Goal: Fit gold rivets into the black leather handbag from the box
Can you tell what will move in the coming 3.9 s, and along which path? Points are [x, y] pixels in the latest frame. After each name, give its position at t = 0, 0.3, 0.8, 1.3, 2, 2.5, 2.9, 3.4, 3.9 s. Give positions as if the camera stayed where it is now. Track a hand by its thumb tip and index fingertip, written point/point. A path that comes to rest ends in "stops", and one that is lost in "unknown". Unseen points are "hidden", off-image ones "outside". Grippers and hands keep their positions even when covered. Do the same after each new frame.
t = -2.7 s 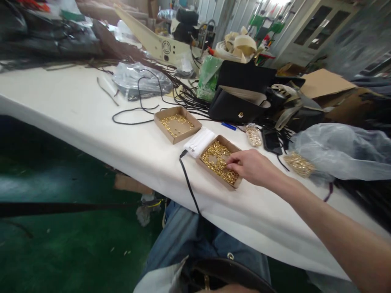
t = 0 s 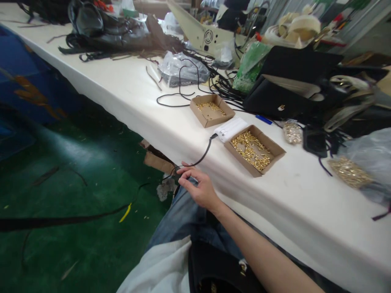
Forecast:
black cable: [186, 167] [187, 156] [191, 150] [190, 158] stops
right hand: [179, 179]/[181, 184] [193, 152]/[188, 157] [191, 154]/[193, 157] outside outside outside outside outside outside

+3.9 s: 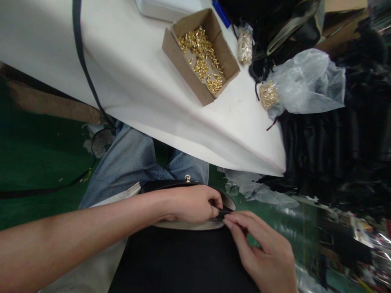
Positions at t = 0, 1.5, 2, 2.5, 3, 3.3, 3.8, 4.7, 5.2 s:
black leather handbag: [182, 248] [180, 245] [185, 246] [198, 245] [201, 240] [202, 240] [199, 240] [211, 240] [207, 238]
small gold rivet: [224, 218] [226, 232] [228, 229] hidden hidden hidden hidden hidden hidden
left hand: [217, 217]/[220, 217] [224, 239]/[228, 230] [220, 227]/[228, 225] [222, 220]/[236, 222] [227, 223]/[241, 222] [230, 223]/[241, 227] [257, 226]/[252, 224] [229, 195]/[232, 200] [227, 194]/[238, 204]
right hand: [232, 221]/[227, 223] [235, 238]/[228, 236] [238, 232]/[232, 231] [244, 226]/[238, 222] [246, 226]/[240, 221] [246, 226]/[238, 226] [247, 231]/[243, 237] [251, 215]/[242, 215] [249, 220]/[242, 222]

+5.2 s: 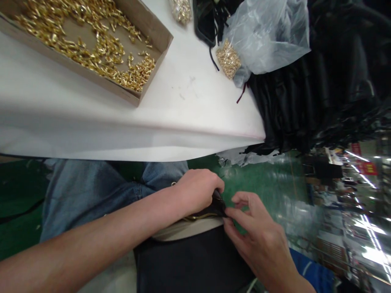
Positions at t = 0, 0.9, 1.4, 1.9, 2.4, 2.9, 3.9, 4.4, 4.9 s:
black leather handbag: [192, 252] [189, 246] [191, 248] [187, 247] [181, 248] [185, 254] [180, 247] [185, 246] [190, 243]
left hand: [206, 192]/[221, 196] [218, 201]/[217, 202] [217, 201]/[216, 204] [212, 204]/[216, 207] [210, 193]/[213, 200] [212, 201]/[215, 206] [204, 187]/[215, 198] [209, 185]/[216, 189] [209, 187]/[211, 194]
right hand: [232, 215]/[226, 218] [224, 202]/[219, 200] [223, 201]/[218, 200] [222, 205]/[219, 204] [218, 202]/[216, 205] [223, 204]/[220, 208] [224, 208]/[216, 203] [225, 205]/[217, 202] [226, 199]/[219, 194]

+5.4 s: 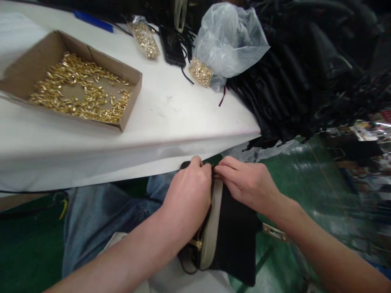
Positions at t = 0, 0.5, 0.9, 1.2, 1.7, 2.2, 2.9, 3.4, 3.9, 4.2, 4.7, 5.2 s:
black leather handbag: [220, 228] [208, 234] [198, 236] [199, 235] [196, 238] [194, 239] [195, 228] [192, 228] [196, 230] [196, 224] [196, 228] [198, 230]
small gold rivet: hidden hidden hidden hidden [187, 186] [182, 197] [187, 185] [183, 191] [184, 187] [189, 187] [186, 190] [193, 184]
left hand: [198, 178]/[209, 178] [191, 184]/[200, 182] [173, 188]/[188, 185] [174, 187]/[190, 183] [174, 191]/[185, 190] [178, 198]/[180, 200] [187, 191]/[174, 200] [177, 194]/[180, 201] [181, 194]/[175, 204] [182, 189]/[180, 201] [171, 193]/[183, 197] [163, 192]/[190, 182]
right hand: [220, 172]/[215, 174] [202, 182]/[198, 184] [191, 188]/[194, 187] [194, 183]/[190, 178] [199, 187]/[188, 186] [184, 196]/[178, 197] [190, 186]/[186, 186] [191, 191]/[184, 189] [191, 191]/[187, 190] [196, 188]/[190, 189] [196, 190]/[186, 191] [203, 184]/[194, 185]

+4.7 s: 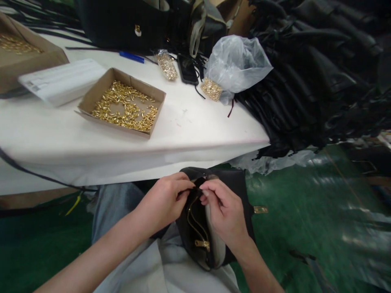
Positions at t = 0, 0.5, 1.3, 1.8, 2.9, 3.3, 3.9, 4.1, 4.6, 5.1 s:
black leather handbag: [211, 224] [212, 225] [209, 222] [203, 220] [201, 213] [200, 208] [201, 193] [201, 191] [202, 190] [198, 190]
small gold rivet: [201, 190] [207, 184] [200, 172] [196, 170] hidden hidden [201, 181] [200, 179] stops
left hand: [187, 192]/[198, 196] [180, 191]/[204, 183] [182, 177]/[191, 181] [188, 172]/[193, 165] [189, 175]/[199, 178] [186, 176]/[195, 180] [194, 180]/[198, 187] [194, 179]/[198, 186] [195, 183]/[200, 187] [186, 181]/[197, 182]
right hand: [210, 190]/[202, 191] [216, 186]/[208, 185] [206, 181]/[198, 183] [202, 179]/[197, 176] [210, 182]/[200, 178] [211, 183]/[200, 180] [214, 190]/[202, 186] [212, 188]/[202, 184] [213, 181]/[204, 181] [210, 180]/[202, 184]

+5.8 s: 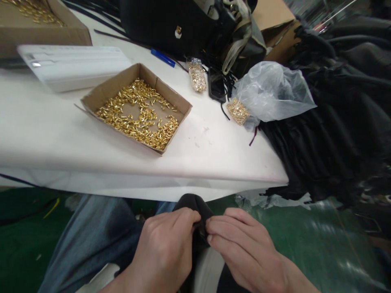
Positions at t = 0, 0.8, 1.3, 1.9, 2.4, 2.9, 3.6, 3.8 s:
black leather handbag: [205, 256] [201, 273] [211, 286] outside outside outside outside outside
left hand: [187, 222]/[202, 222] [194, 221]/[202, 225] [194, 251]/[207, 232] [196, 224]/[202, 217] [200, 228]/[204, 220] [204, 224]/[212, 215] [205, 242]/[216, 234] [204, 253]/[214, 240]
right hand: [225, 241]/[208, 244] [228, 254]/[209, 247] [238, 256]/[214, 247] [239, 277]/[213, 256] [238, 271]/[218, 258] [237, 261]/[224, 252] [242, 276]/[223, 265] [241, 286]/[218, 271]

